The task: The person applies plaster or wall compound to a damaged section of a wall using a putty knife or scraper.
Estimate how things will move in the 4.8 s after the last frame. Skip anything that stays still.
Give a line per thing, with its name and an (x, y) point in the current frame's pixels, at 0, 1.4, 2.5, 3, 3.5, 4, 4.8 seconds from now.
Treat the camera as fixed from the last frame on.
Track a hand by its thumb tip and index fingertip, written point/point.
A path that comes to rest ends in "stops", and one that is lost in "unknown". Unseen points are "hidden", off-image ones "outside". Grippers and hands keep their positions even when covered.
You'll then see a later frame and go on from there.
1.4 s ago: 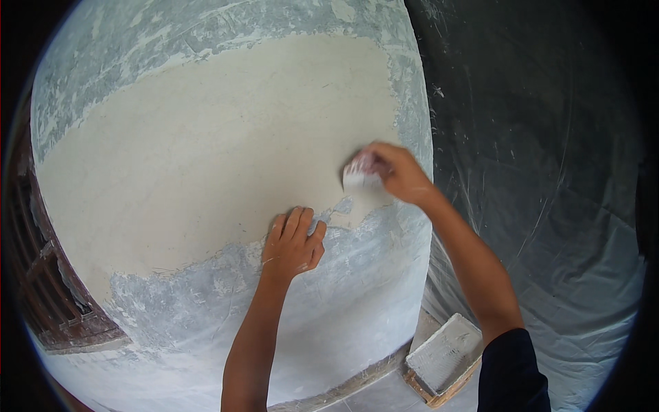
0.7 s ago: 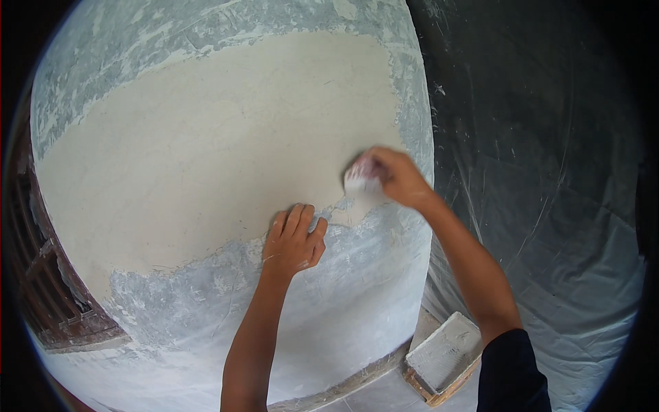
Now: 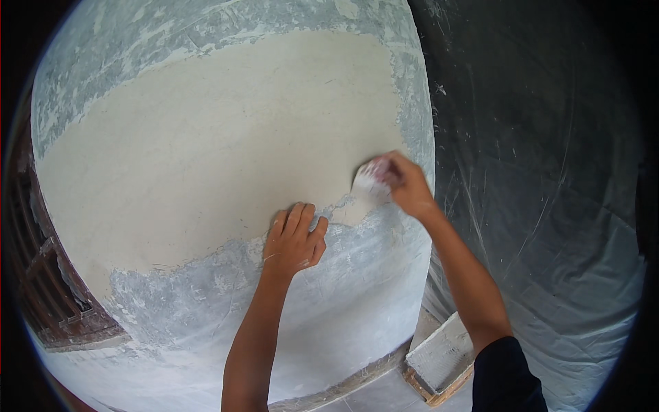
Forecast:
plaster-covered red scraper: (375, 176) (372, 169) (357, 196) (373, 169) (366, 180) (365, 186) (359, 168)
right hand: (380, 184)/(371, 174) (381, 179)/(372, 163) (377, 185)/(363, 172) (384, 175)/(372, 164) (377, 180)/(367, 171) (380, 182)/(367, 172) (375, 167)/(360, 157)

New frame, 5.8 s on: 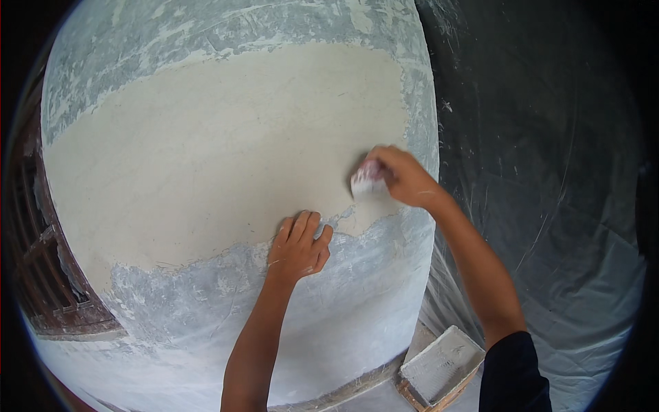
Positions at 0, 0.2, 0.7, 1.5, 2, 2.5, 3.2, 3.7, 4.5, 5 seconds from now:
plaster-covered red scraper: (369, 178) (364, 178) (377, 174) (373, 205) (353, 206) (367, 175) (364, 204) (385, 184) (372, 201) (373, 200)
right hand: (387, 177)/(367, 167) (385, 175)/(366, 166) (386, 179)/(378, 168) (387, 201)/(381, 190) (378, 196)/(362, 183) (381, 184)/(367, 170) (382, 194)/(375, 182) (389, 188)/(387, 174) (384, 198)/(384, 183) (392, 195)/(389, 184)

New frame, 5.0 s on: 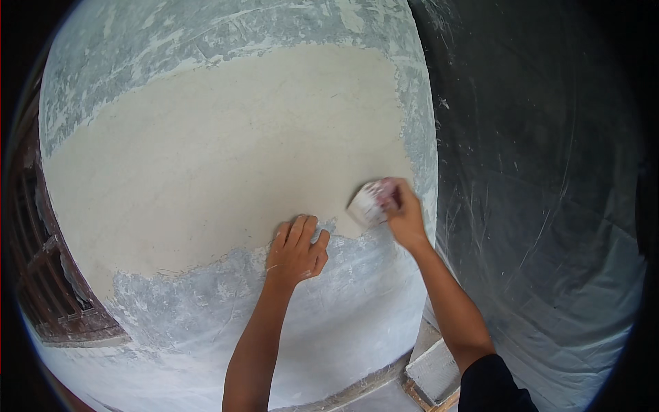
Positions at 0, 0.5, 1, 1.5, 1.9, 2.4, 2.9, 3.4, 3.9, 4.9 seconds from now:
plaster-covered red scraper: (373, 201) (398, 181) (372, 210) (374, 215) (368, 205) (391, 192) (390, 193) (363, 204) (405, 192) (417, 235)
left hand: (317, 244)/(322, 232) (317, 245)/(322, 233) (317, 245)/(322, 232) (317, 246)/(322, 234) (317, 246)/(322, 233) (316, 244)/(320, 232) (316, 246)/(321, 233) (316, 247)/(321, 235) (317, 245)/(322, 233) (333, 264)/(340, 253)
right hand: (392, 196)/(388, 184) (398, 186)/(397, 174) (389, 205)/(388, 192) (388, 214)/(390, 199) (390, 197)/(388, 184) (396, 194)/(397, 179) (400, 194)/(399, 181) (389, 199)/(385, 185) (406, 195)/(409, 182) (427, 238)/(428, 229)

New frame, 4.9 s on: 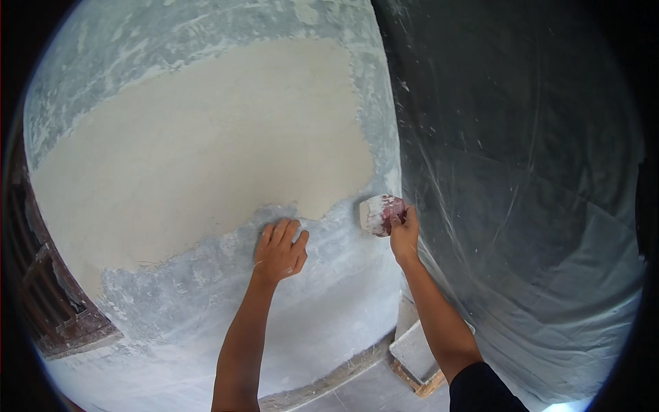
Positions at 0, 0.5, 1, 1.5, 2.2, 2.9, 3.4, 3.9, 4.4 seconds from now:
plaster-covered red scraper: (382, 214) (414, 266) (429, 310) (445, 332) (454, 335) (444, 332) (441, 330) (442, 330) (444, 335)
left hand: (300, 246)/(305, 235) (379, 305)/(384, 290) (398, 346)/(398, 327) (400, 365)/(399, 348) (416, 378)/(409, 365) (413, 373)/(398, 364) unknown
right hand: (392, 216)/(393, 207) (423, 267)/(422, 260) (437, 309)/(436, 303) (453, 329)/(452, 328) (458, 333)/(457, 328) (449, 332)/(447, 326) stops

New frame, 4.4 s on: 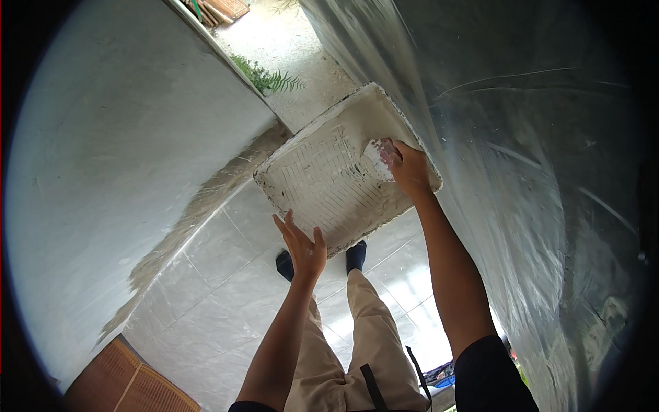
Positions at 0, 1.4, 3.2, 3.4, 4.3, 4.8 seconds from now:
plaster-covered red scraper: (381, 159) (340, 193) hidden hidden hidden hidden
left hand: (316, 231)/(287, 211) (301, 235)/(273, 215) unknown
right hand: (392, 157)/(390, 142) (349, 190)/(345, 181) unknown

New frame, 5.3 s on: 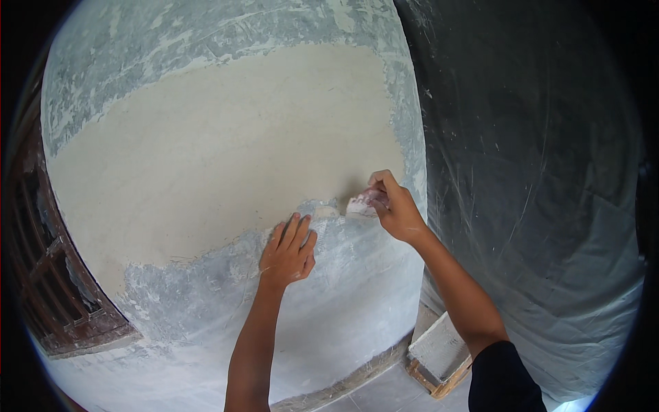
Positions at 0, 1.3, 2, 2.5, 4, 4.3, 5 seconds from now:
plaster-covered red scraper: (364, 203) (351, 193) (359, 188) (351, 198) (330, 196) (332, 199) (360, 167)
right hand: (374, 203)/(372, 188) (361, 185)/(356, 173) (368, 184)/(367, 171) (362, 185)/(360, 175) (343, 181)/(330, 172) (340, 182)/(327, 173) (361, 170)/(357, 159)

